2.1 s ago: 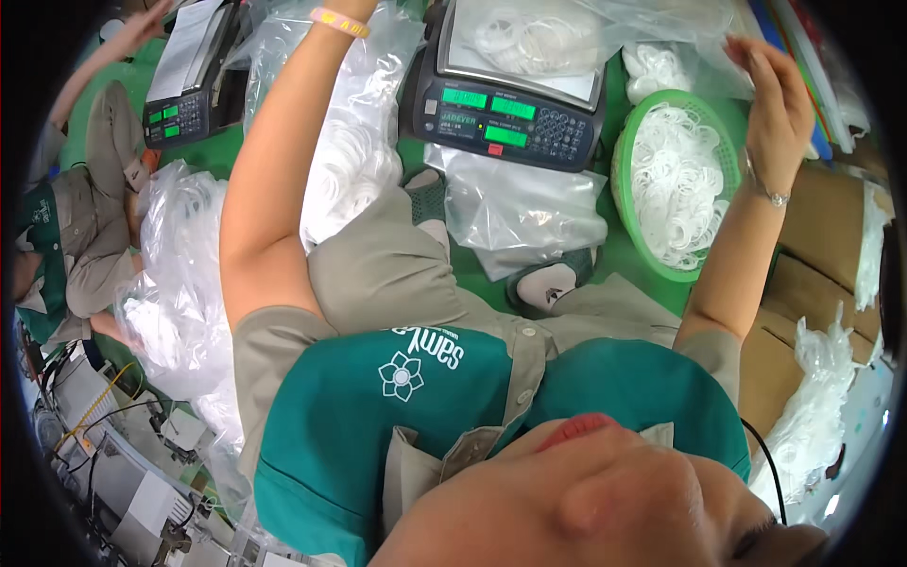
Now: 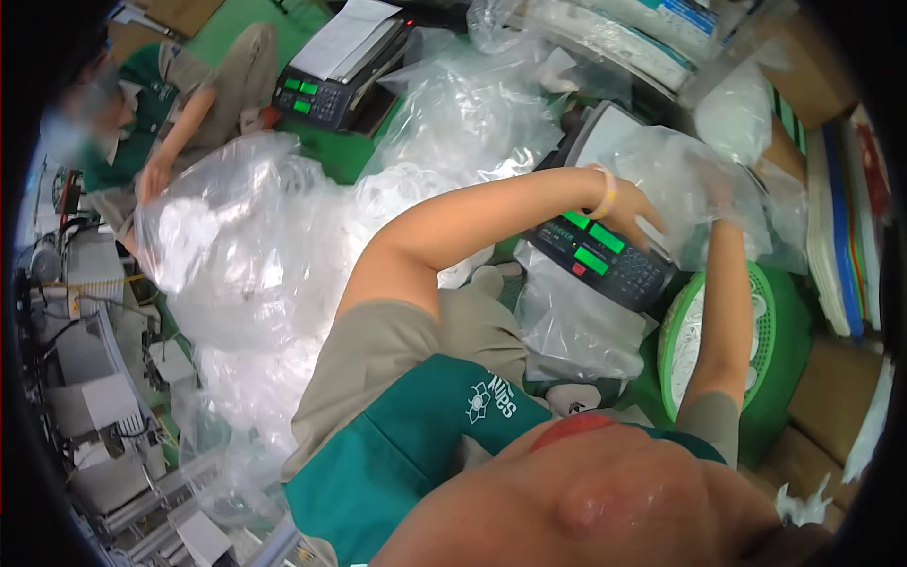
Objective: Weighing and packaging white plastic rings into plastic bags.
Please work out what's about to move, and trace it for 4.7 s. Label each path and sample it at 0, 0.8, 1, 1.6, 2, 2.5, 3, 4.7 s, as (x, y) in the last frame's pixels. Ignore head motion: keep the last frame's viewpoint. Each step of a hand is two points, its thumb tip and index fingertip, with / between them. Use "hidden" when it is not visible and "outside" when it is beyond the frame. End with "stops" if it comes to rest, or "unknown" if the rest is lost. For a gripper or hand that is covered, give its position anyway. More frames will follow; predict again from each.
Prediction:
clear plastic bag of white rings: (687, 191) (708, 163) (708, 156) (687, 190) (687, 190) (687, 190) (685, 177) (679, 197)
stacked bundle of white rings: hidden (722, 173) (725, 179) (617, 279) (564, 319) (509, 263) (535, 183) (599, 306)
left hand: (645, 252)/(671, 231) (691, 163)/(711, 128) (703, 192)/(712, 155) (610, 287)/(615, 270) (561, 310)/(574, 301) (514, 251)/(528, 250) (532, 172)/(545, 167) (624, 324)/(640, 307)
right hand: (695, 163)/(701, 158) (723, 156)/(725, 157) (738, 164)/(731, 165) (612, 294)/(614, 287) (552, 342)/(559, 328) (556, 342)/(559, 339) (703, 168)/(700, 168) (650, 310)/(643, 304)

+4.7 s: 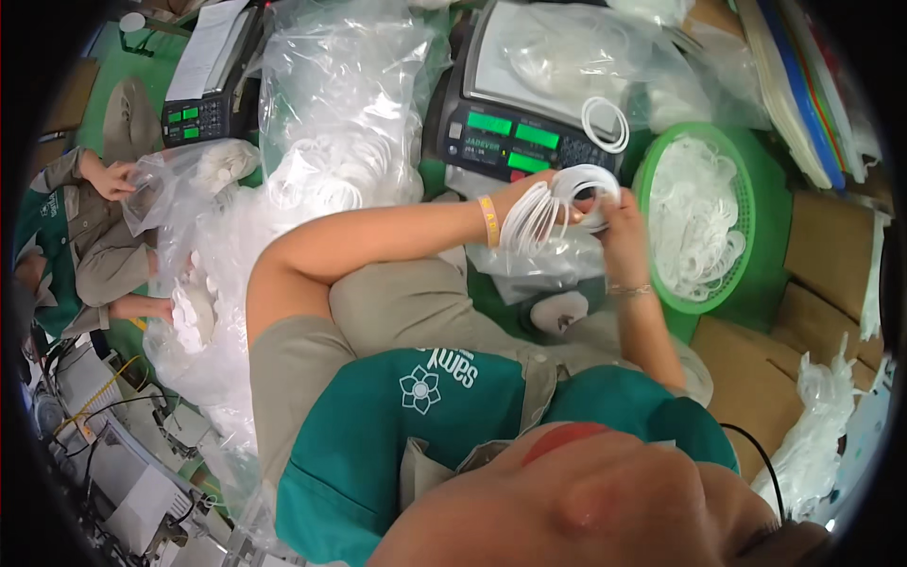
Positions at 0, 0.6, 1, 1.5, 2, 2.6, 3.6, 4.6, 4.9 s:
stacked bundle of white rings: (546, 210) (519, 250) (510, 258) (510, 226) (524, 135) (548, 137) (521, 157) (522, 239) (523, 233)
left hand: (579, 223)/(592, 197) (532, 244)/(537, 238) (510, 238)/(526, 236) (522, 209)/(536, 205) (517, 125)/(539, 114) (554, 119)/(590, 114) (538, 123)/(553, 126) (530, 233)/(536, 230) (534, 229)/(540, 222)
right hand: (605, 198)/(595, 193) (631, 166)/(622, 162) (545, 264)/(541, 264) (621, 154)/(613, 145) (572, 32)/(568, 26) (589, 37)/(588, 28) (662, 103)/(652, 97) (565, 247)/(548, 243) (575, 223)/(570, 220)

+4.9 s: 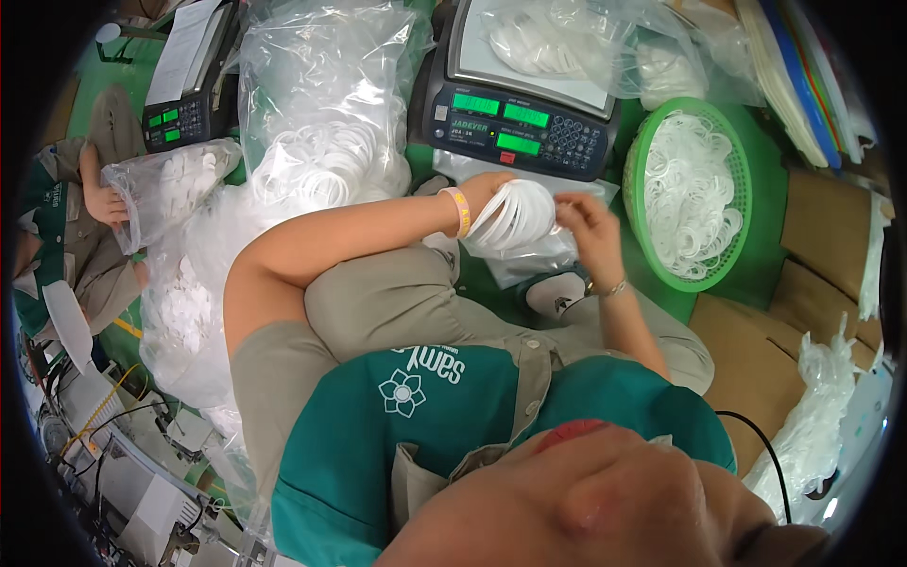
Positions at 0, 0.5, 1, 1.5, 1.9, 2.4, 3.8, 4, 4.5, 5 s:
clear plastic bag of white rings: (574, 40) (573, 37) (587, 25) (570, 40) (570, 40) (570, 40) (572, 67) (611, 48) (574, 48) (574, 48)
stacked bundle of white rings: (513, 215) (516, 237) (513, 233) (511, 207) (498, 233) (493, 239) (482, 255) (502, 259) (509, 194) (484, 250)
left hand: (524, 211)/(530, 204) (529, 233)/(534, 218) (528, 226)/(534, 213) (526, 189)/(536, 184) (506, 220)/(511, 205) (497, 223)/(502, 211) (494, 238)/(507, 234) (489, 244)/(503, 237) (518, 181)/(524, 166) (486, 244)/(493, 215)
right hand: (566, 203)/(561, 201) (565, 7)/outside outside (608, 143)/(602, 151) (525, 236)/(508, 235) (537, 223)/(513, 233) (654, 55)/(650, 42) (581, 28)/(580, 12) (587, 152)/(583, 154) (491, 252)/(495, 225)

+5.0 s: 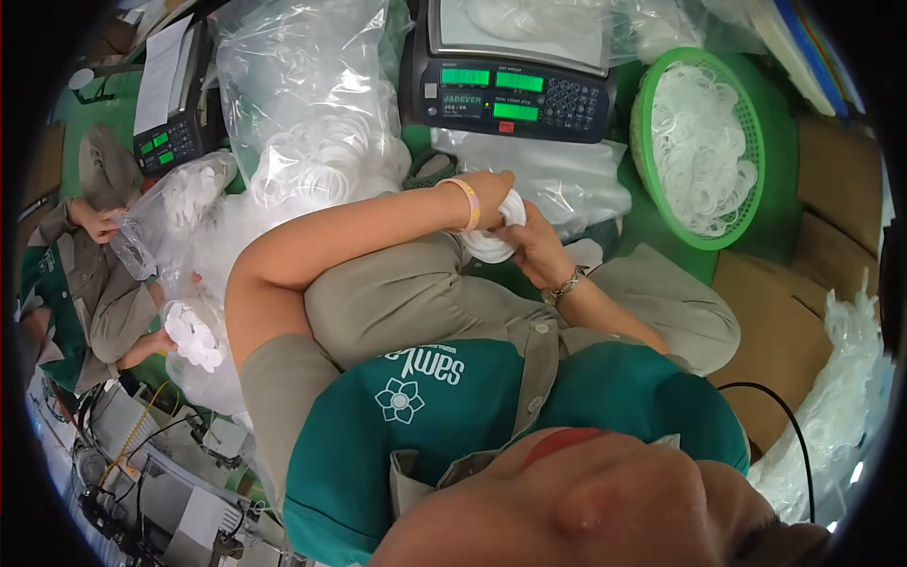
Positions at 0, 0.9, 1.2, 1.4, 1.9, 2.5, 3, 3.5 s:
clear plastic bag of white rings: (560, 20) (590, 8) (547, 10) (368, 54) (321, 103) (284, 121) stops
stacked bundle of white rings: (495, 227) (498, 249) (502, 246) (499, 245) (508, 237) (507, 237) hidden hidden
left hand: (497, 221)/(501, 190) (539, 12)/outside outside (198, 8)/outside (341, 95)/(316, 63) (320, 16)/(341, 7) outside unknown
right hand: (502, 228)/(504, 200) (502, 246)/(494, 230) (504, 244)/(496, 228) (504, 243)/(495, 225) (510, 237)/(501, 220) (513, 233)/(503, 220) (510, 233)/(511, 207) (507, 238)/(505, 220)

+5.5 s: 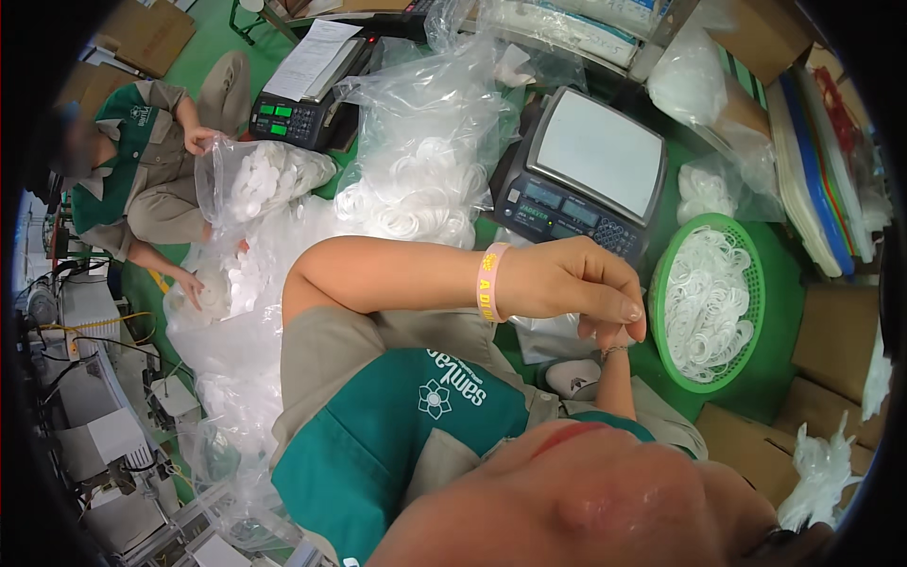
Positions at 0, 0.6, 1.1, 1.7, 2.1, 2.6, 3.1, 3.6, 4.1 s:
stacked bundle of white rings: hidden hidden (590, 315) (642, 377) (662, 366) (713, 321) (695, 332) (677, 340) (758, 360)
clear plastic bag: (550, 335) (550, 335) (550, 335) (555, 334) (553, 339) (598, 287) (591, 286) (586, 290) (684, 288)
left hand: (598, 295)/(607, 318) (613, 307)/(619, 324) (592, 305)/(596, 308) (569, 321)/(603, 249) (585, 329)/(629, 280) (581, 246)/(581, 252) (589, 238)/(576, 244) (583, 258)/(590, 258) (559, 324)/(598, 295)
right hand: (628, 363)/(633, 358) (600, 297)/(605, 296) (596, 311)/(602, 302) (638, 352)/(637, 344) (656, 328)/(661, 317) (722, 295)/(720, 282) (704, 299)/(701, 287) (673, 296)/(667, 293) (776, 331)/(774, 319)

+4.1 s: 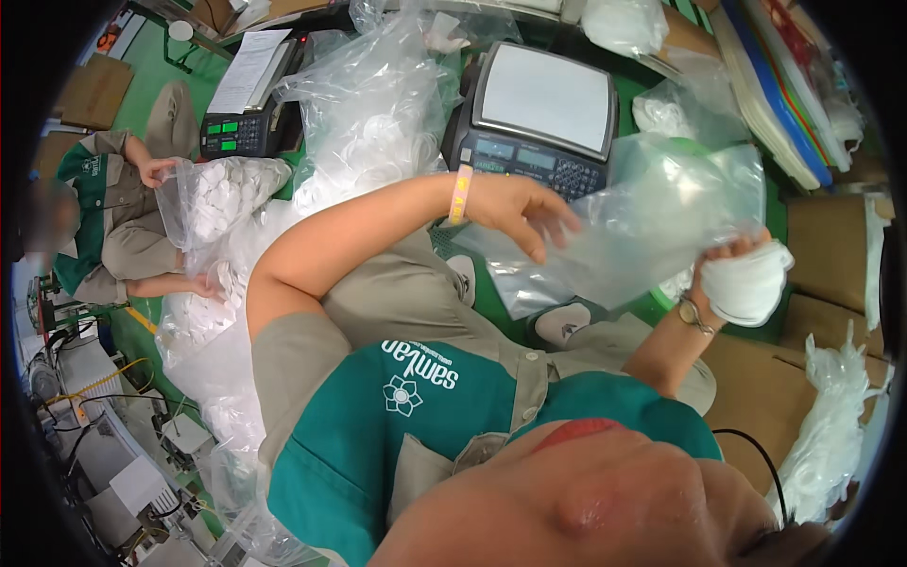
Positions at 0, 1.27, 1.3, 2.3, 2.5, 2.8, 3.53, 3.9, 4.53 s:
stacked bundle of white rings: (745, 282) (578, 263) (591, 262) (694, 325) (572, 299) (565, 273) hidden hidden (571, 219)
clear plastic bag: (659, 213) (551, 203) (555, 201) (584, 265) (573, 257) (558, 265) (576, 242) (580, 228) (584, 215)
left hand: (538, 264)/(573, 233) (564, 191)/(567, 182) (565, 186)/(568, 174) (578, 247)/(568, 242) (599, 264)/(608, 271) (575, 282)/(583, 284) (545, 202)/(560, 198) (552, 189)/(566, 184) (564, 196)/(590, 172)
right hand: (759, 252)/(756, 240) (561, 236)/(551, 217) (581, 234)/(572, 218) (692, 265)/(689, 260) (572, 274)/(558, 255) (568, 275)/(579, 241) (633, 248)/(637, 209) (634, 226)/(639, 185) (710, 214)/(712, 210)

